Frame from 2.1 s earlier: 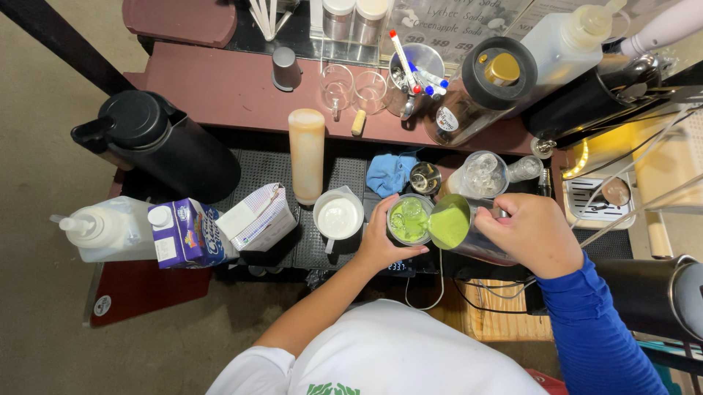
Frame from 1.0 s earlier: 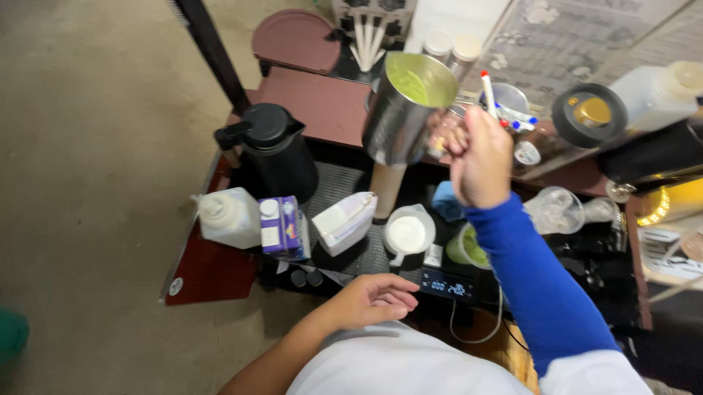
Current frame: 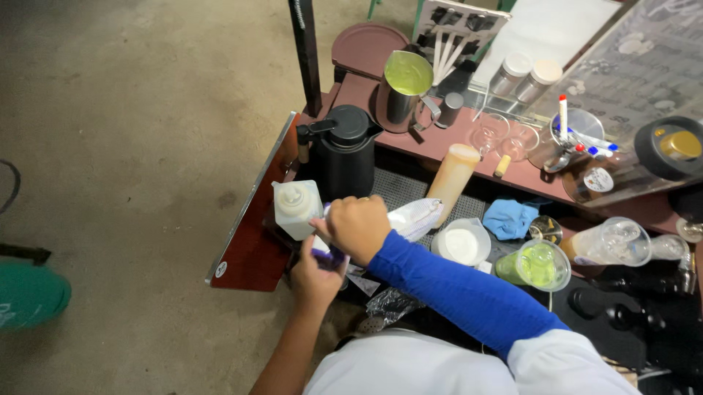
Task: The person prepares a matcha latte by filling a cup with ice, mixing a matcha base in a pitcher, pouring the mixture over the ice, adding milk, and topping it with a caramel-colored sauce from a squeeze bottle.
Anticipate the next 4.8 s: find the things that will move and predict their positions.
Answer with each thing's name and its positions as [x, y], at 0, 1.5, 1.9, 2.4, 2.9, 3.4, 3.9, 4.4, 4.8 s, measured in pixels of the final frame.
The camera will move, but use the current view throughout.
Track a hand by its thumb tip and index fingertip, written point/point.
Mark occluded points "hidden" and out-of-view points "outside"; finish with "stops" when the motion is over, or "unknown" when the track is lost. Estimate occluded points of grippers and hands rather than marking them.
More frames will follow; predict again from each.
purple milk carton: [330, 248] [515, 319] [518, 294] [518, 269] [514, 268] [494, 270] stops
white carton cap: hidden [563, 307] [550, 278] [528, 330] [534, 324] [541, 327] [544, 332] stops
left hand: [347, 257]/[318, 232] [492, 316]/[504, 282] [508, 304]/[495, 272] [521, 278]/[495, 245] [521, 278]/[489, 248] [513, 276]/[483, 247] [504, 269]/[479, 241] [513, 277]/[491, 248] [505, 278]/[486, 250]
right hand: [309, 223]/[344, 221] [557, 322]/[547, 302] [529, 280]/[536, 271] [512, 331]/[502, 300] [515, 326]/[517, 290] [524, 328]/[525, 307] [527, 332]/[527, 314] stops

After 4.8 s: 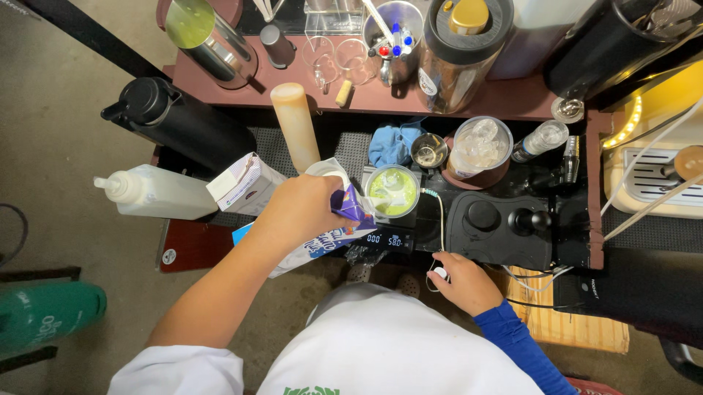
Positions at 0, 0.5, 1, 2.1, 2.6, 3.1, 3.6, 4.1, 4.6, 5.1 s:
purple milk carton: [316, 226] [312, 215] [328, 221] [317, 239] [315, 235] [304, 257] [222, 305] [191, 235] [205, 214] [220, 219]
white carton cap: [440, 274] [440, 273] [439, 270] [435, 275] [436, 276] [403, 246] [206, 292] hidden hidden hidden
left hand: [354, 230]/[332, 205] [352, 214]/[332, 189] [360, 223]/[332, 200] [355, 232]/[325, 211] [351, 230]/[322, 209] [338, 250]/[317, 219] [272, 297]/[251, 272] [265, 216]/[224, 212] [267, 215]/[237, 202] [270, 215]/[236, 203]
right hand: [429, 273]/[435, 256] [430, 274]/[435, 256] [431, 272]/[434, 254] [436, 282]/[427, 267] [438, 285]/[429, 267] [414, 257]/[410, 232] [271, 275]/[256, 259] [245, 198]/[230, 192] [246, 182]/[251, 172] [259, 173]/[259, 161]

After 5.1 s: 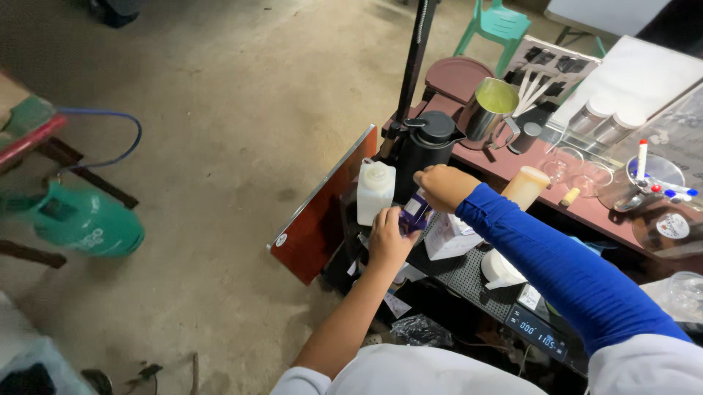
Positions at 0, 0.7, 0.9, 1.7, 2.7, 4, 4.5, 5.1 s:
purple milk carton: [416, 214] [436, 214] stops
left hand: [419, 231]/[401, 210] [203, 364]/[205, 350] outside outside outside outside outside outside
right hand: [426, 194]/[428, 186] outside/[177, 378] outside outside outside outside outside outside

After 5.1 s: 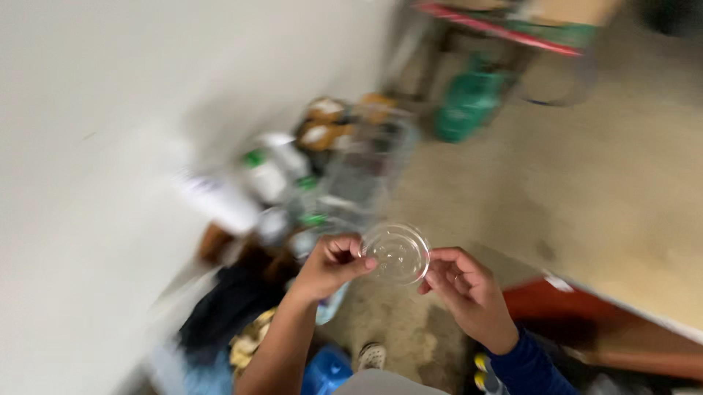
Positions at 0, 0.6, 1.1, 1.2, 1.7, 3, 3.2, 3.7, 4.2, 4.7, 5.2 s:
clear plastic lid: [394, 253] outside outside outside outside outside outside outside hidden hidden hidden
left hand: [374, 262]/[359, 267] outside outside outside outside outside outside unknown
right hand: [432, 278]/[425, 260] outside unknown

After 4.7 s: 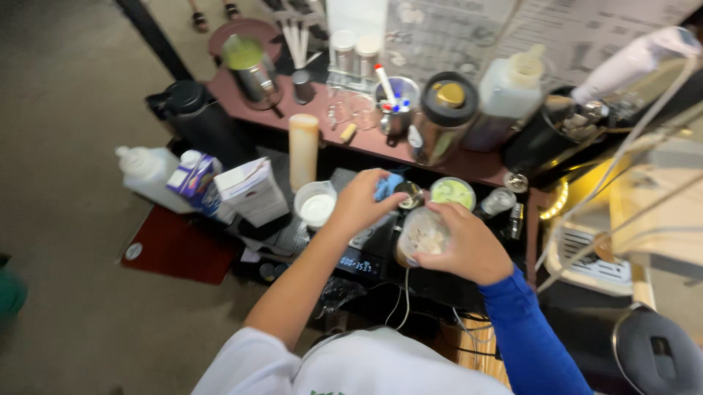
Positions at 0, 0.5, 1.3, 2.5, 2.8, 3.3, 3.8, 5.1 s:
purple milk carton: [201, 187] [201, 187] [155, 223] [318, 247] [334, 237] [329, 214] [317, 204] [301, 202]
white carton cap: [190, 159] [190, 159] hidden [347, 233] [364, 220] [383, 247] [397, 266] [401, 279]
plastic cup of ice and caramel: [423, 236] [377, 221] [366, 198] stops
left hand: [404, 197]/[387, 172] [237, 198]/[207, 185] [196, 233]/[167, 213] [328, 263]/[323, 226] [348, 247]/[326, 213] [348, 229]/[326, 197] [335, 212]/[311, 191] [337, 214]/[323, 186]
right hand: [417, 258]/[429, 204] [367, 237]/[386, 191] [180, 202]/[212, 203] [366, 255]/[354, 232] [365, 230]/[377, 220] [355, 197]/[363, 193] [393, 274]/[382, 250] [399, 286]/[381, 249]

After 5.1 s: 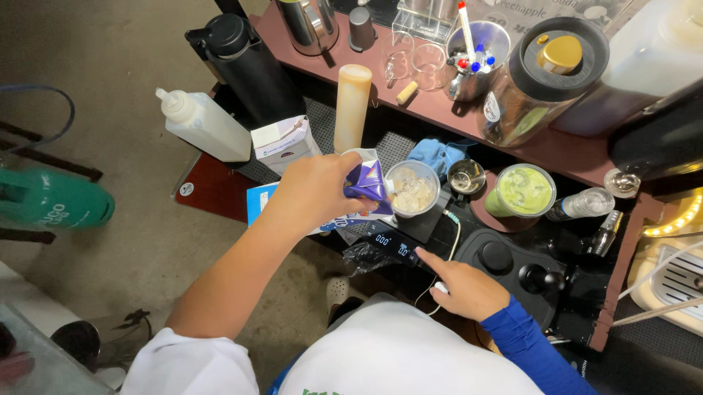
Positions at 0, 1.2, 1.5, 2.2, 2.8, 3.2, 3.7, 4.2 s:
purple milk carton: [327, 197] [323, 196] [317, 192] [320, 190] [326, 186] [341, 190] [327, 196] [324, 198]
white carton cap: [440, 289] [462, 267] [462, 267] [462, 268] [462, 266] [459, 269] stops
left hand: [370, 211]/[355, 175] [372, 210]/[357, 177] [363, 210]/[350, 178] [370, 204]/[356, 173] [368, 196]/[352, 161] [376, 196]/[353, 163] [370, 204]/[348, 174] [369, 207]/[346, 174]
right hand: [435, 292]/[418, 245] [454, 271]/[450, 224] [454, 272]/[451, 224] [454, 271]/[450, 225] [454, 270]/[450, 224] [454, 272]/[448, 227] [452, 274]/[444, 231] [451, 277]/[445, 235]

